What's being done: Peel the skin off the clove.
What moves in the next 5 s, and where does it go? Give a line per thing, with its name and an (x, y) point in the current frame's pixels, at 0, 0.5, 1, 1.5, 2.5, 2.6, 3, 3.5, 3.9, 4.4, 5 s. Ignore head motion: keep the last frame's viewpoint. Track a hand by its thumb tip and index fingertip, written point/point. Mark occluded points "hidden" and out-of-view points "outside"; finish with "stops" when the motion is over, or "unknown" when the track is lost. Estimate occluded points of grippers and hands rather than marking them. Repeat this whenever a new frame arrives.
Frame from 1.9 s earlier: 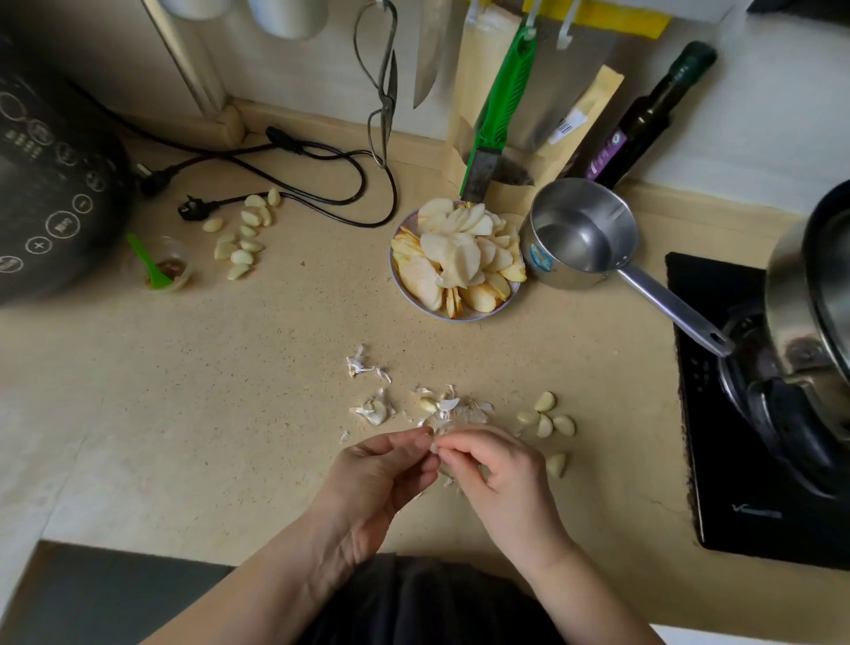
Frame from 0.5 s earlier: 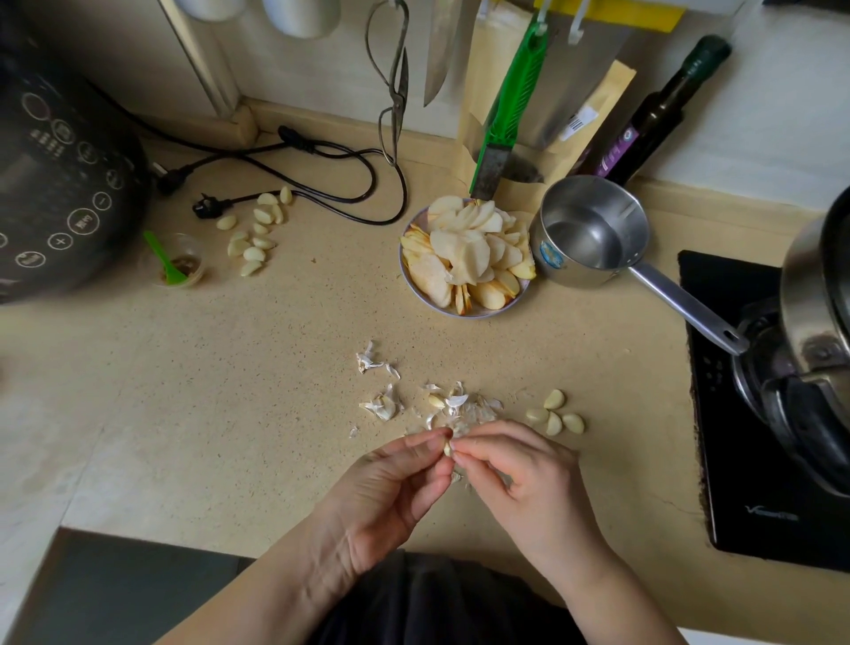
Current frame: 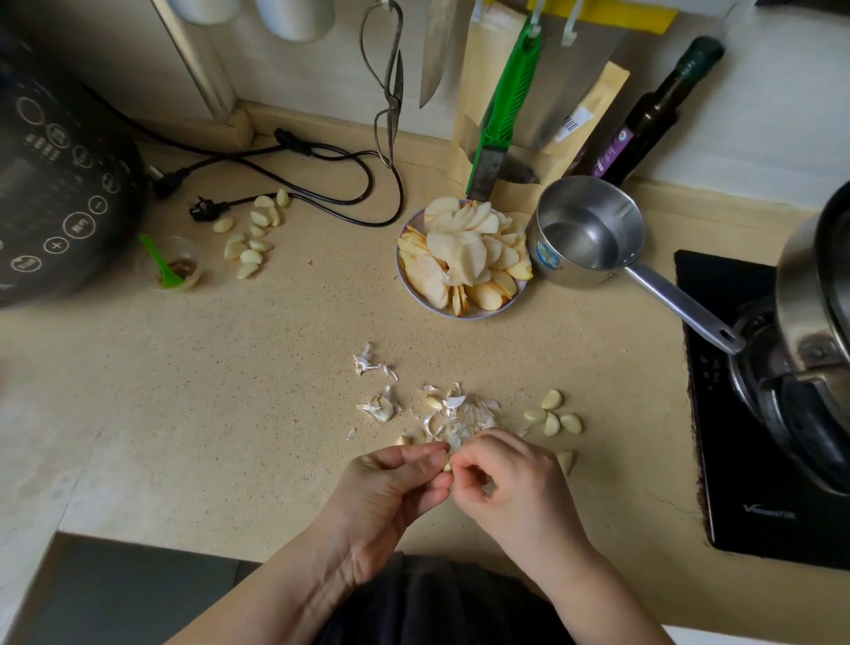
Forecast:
small pale garlic clove: (448, 467) (455, 452) (465, 437) (463, 427) (481, 419) (496, 412) (462, 420) (462, 428) (464, 430) (469, 436) (467, 418)
left hand: (445, 467)/(454, 458) (452, 464)/(462, 445) (456, 444)/(452, 432) (460, 436)/(462, 432) (442, 425)/(449, 448) (424, 406)/(423, 446) (459, 433)/(463, 423) (457, 432)/(471, 433) (457, 425)/(470, 433) (457, 437)/(459, 453) (467, 423)/(470, 428)
right hand: (468, 461)/(467, 472) (468, 448)/(461, 421) (463, 449)/(464, 424) (468, 438)/(468, 421) (479, 422)/(472, 407) (499, 419)/(485, 401) (474, 434)/(470, 415) (466, 440)/(466, 426) (466, 439)/(466, 425) (474, 440)/(467, 430) (470, 432)/(480, 420)

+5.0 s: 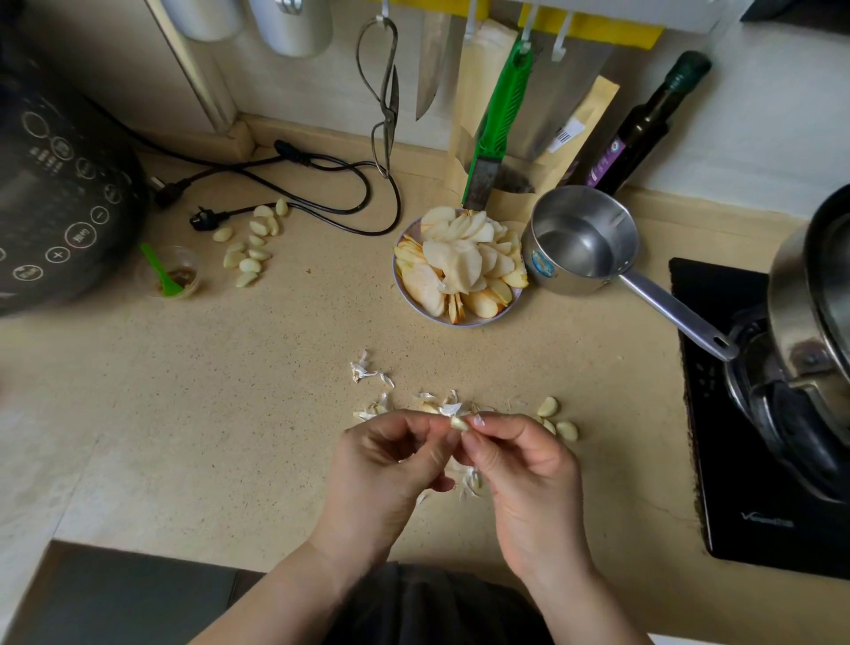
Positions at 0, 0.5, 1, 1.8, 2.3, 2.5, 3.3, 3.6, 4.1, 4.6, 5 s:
small pale garlic clove: (460, 424) (456, 429) (457, 429) (460, 449) (467, 455) (462, 450) (471, 447) (469, 445) (466, 463) (468, 445) (471, 440)
left hand: (460, 430)/(463, 435) (441, 432)/(443, 446) (452, 429)/(457, 435) (443, 448)/(446, 466) (449, 441)/(454, 461) (458, 444)/(453, 458) (412, 421)/(426, 451) (453, 447)/(469, 443) (457, 459)/(462, 473) (449, 447)/(450, 466) (457, 448)/(467, 437)
right hand: (463, 439)/(473, 427) (459, 445)/(465, 433) (463, 440)/(461, 425) (468, 446)/(456, 424) (473, 459)/(458, 435) (478, 448)/(454, 434) (470, 466)/(474, 440) (462, 467)/(471, 438) (464, 474)/(464, 456) (476, 448)/(468, 416) (474, 451)/(475, 429)

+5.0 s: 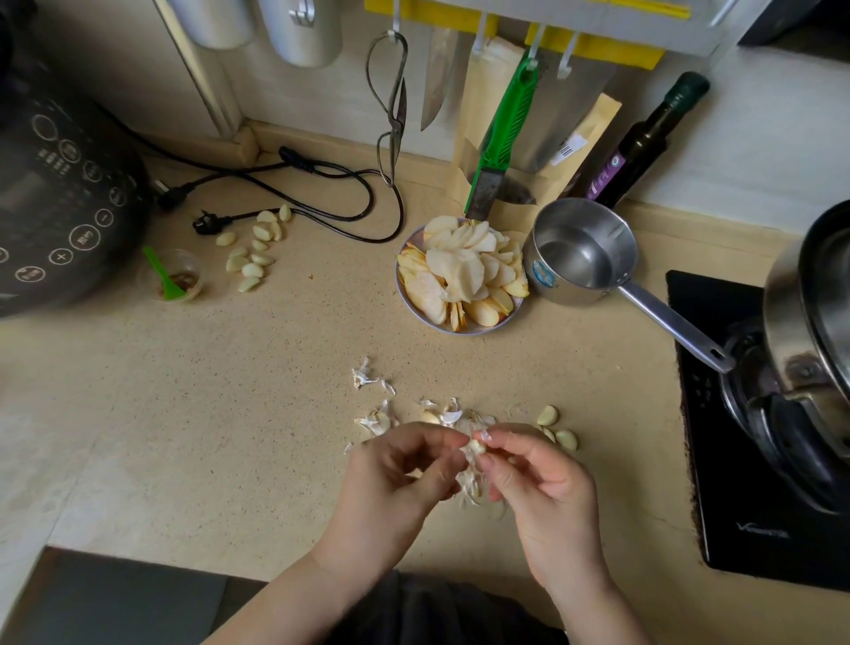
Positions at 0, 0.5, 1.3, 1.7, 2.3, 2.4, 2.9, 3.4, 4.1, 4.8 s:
small pale garlic clove: (475, 448) (465, 452) (472, 451) (494, 446) (477, 449) (475, 447) (470, 452) (486, 436) (463, 438) (467, 450)
left hand: (461, 456)/(472, 446) (461, 453)/(477, 446) (454, 444)/(463, 465) (426, 447)/(454, 426) (469, 449)/(482, 452) (468, 451)/(483, 459) (455, 454)/(457, 464) (466, 431)/(474, 412) (470, 444)/(471, 432) (472, 463)/(469, 442)
right hand: (478, 459)/(480, 438) (480, 452)/(467, 437) (475, 455)/(475, 441) (493, 470)/(492, 438) (484, 443)/(484, 449) (485, 438)/(487, 453) (486, 450)/(481, 463) (487, 450)/(480, 426) (477, 452)/(472, 442) (485, 448)/(480, 453)

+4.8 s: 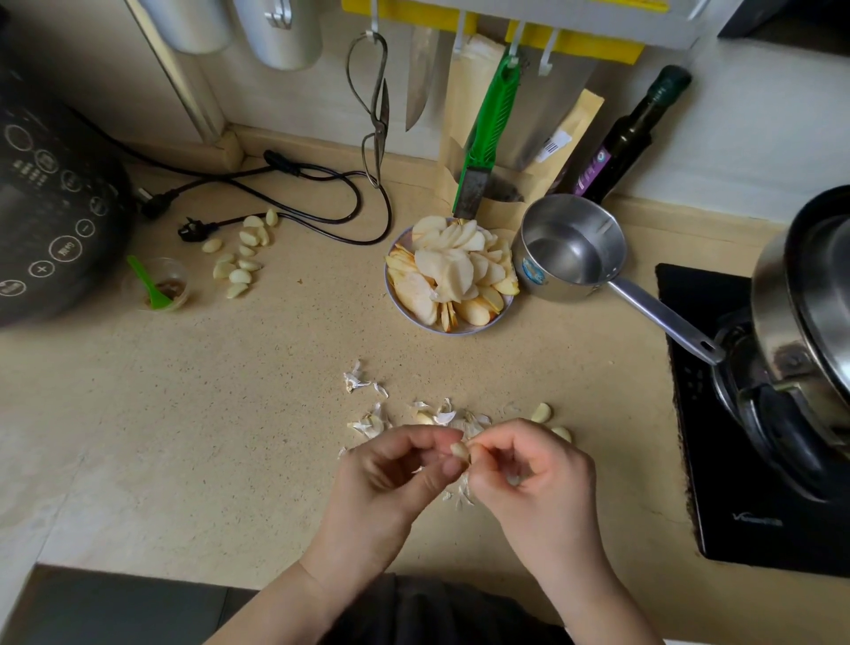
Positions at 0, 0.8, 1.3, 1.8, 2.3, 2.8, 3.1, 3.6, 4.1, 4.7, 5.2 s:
small pale garlic clove: (460, 452) (440, 456) (452, 470) (549, 443) hidden hidden hidden (571, 475) stops
curved yellowish garlic clove: (425, 418) (425, 418) (425, 418) (425, 418) (438, 428) (452, 440) (448, 450) (441, 444) (444, 442) (440, 462) (440, 465)
left hand: (463, 466)/(461, 444) (450, 481)/(450, 459) (445, 461)/(446, 480) (373, 460)/(385, 458) (430, 409)/(434, 400) (447, 447)/(451, 419) (445, 456)/(460, 440) (441, 460)/(451, 441) (443, 462)/(457, 434) (438, 455)/(446, 463) (440, 449)/(444, 461)
right hand: (476, 450)/(472, 454) (508, 421)/(502, 448) (441, 478)/(439, 461) (539, 450)/(545, 441) (557, 433)/(559, 416) (455, 451)/(459, 438) (454, 448)/(454, 434) (456, 452)/(453, 457) (464, 451)/(456, 442) (453, 467)/(451, 469) (457, 474)/(467, 491)

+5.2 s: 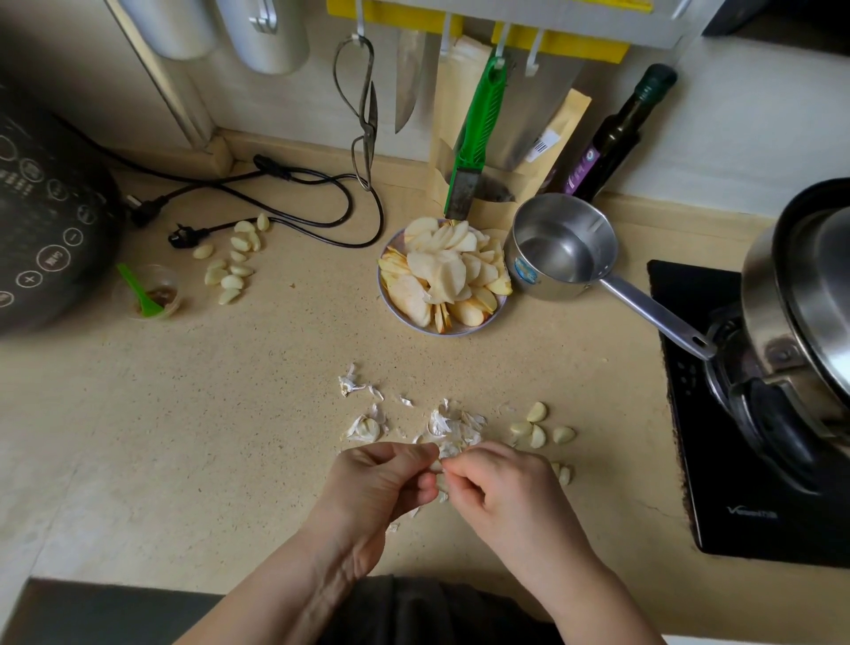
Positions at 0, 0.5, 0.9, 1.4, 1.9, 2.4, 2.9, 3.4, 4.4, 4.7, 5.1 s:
curved yellowish garlic clove: (436, 467) (440, 469) (441, 461) (444, 451) (446, 459) (453, 468) (445, 459) (443, 448) (439, 448) (448, 442) (436, 439)
left hand: (435, 451)/(440, 463) (438, 451)/(441, 466) (451, 467)/(457, 476) (435, 436)/(447, 437) (437, 447)/(450, 441) (444, 458)/(455, 444) (455, 481)/(462, 449) (454, 466)/(448, 439) (436, 450)/(450, 432) (447, 463)/(456, 428) (451, 467)/(445, 402)
right hand: (453, 476)/(463, 492) (453, 481)/(463, 492) (457, 470)/(457, 481) (447, 464)/(446, 460) (453, 463)/(463, 487) (461, 472)/(461, 483) (478, 448)/(483, 455) (444, 456)/(449, 437) (461, 458)/(451, 459) (465, 455)/(455, 460) (460, 443)/(459, 434)

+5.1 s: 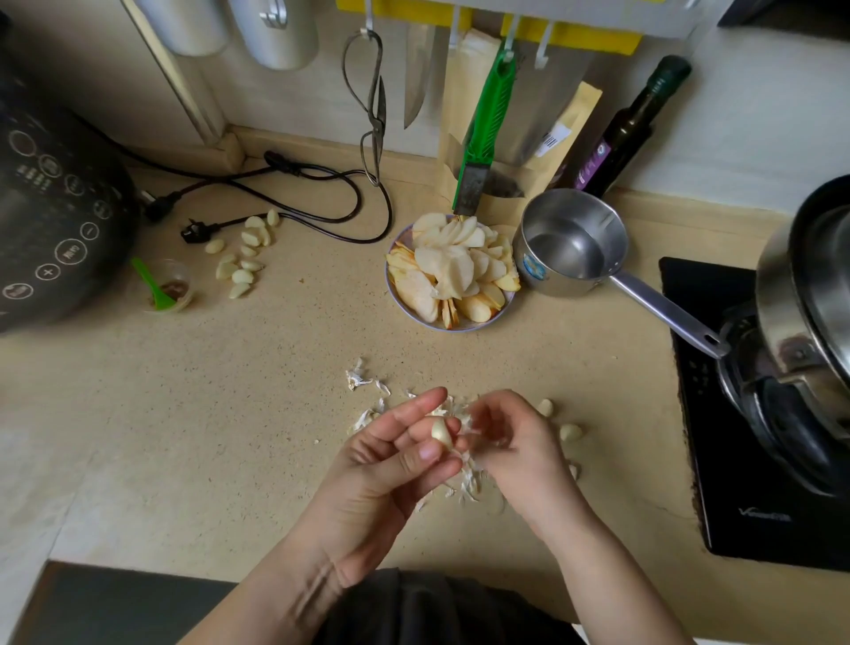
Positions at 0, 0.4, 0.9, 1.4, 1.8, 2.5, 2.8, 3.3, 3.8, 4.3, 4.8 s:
left hand: (455, 460)/(450, 396) (460, 445)/(448, 400) (447, 442)/(445, 406) (437, 432)/(445, 410) (442, 439)/(448, 404) (435, 443)/(446, 418) (430, 441)/(438, 418) (440, 455)/(449, 418) (434, 449)/(444, 409) (455, 442)/(453, 400) (442, 461)/(453, 427)
right hand: (465, 438)/(464, 429) (444, 436)/(440, 405) (456, 432)/(453, 413) (461, 428)/(456, 432) (458, 428)/(457, 429) (453, 435)/(450, 430) (456, 429)/(458, 443) (457, 435)/(454, 440) (467, 425)/(459, 412) (438, 432)/(438, 445) (477, 422)/(484, 422)

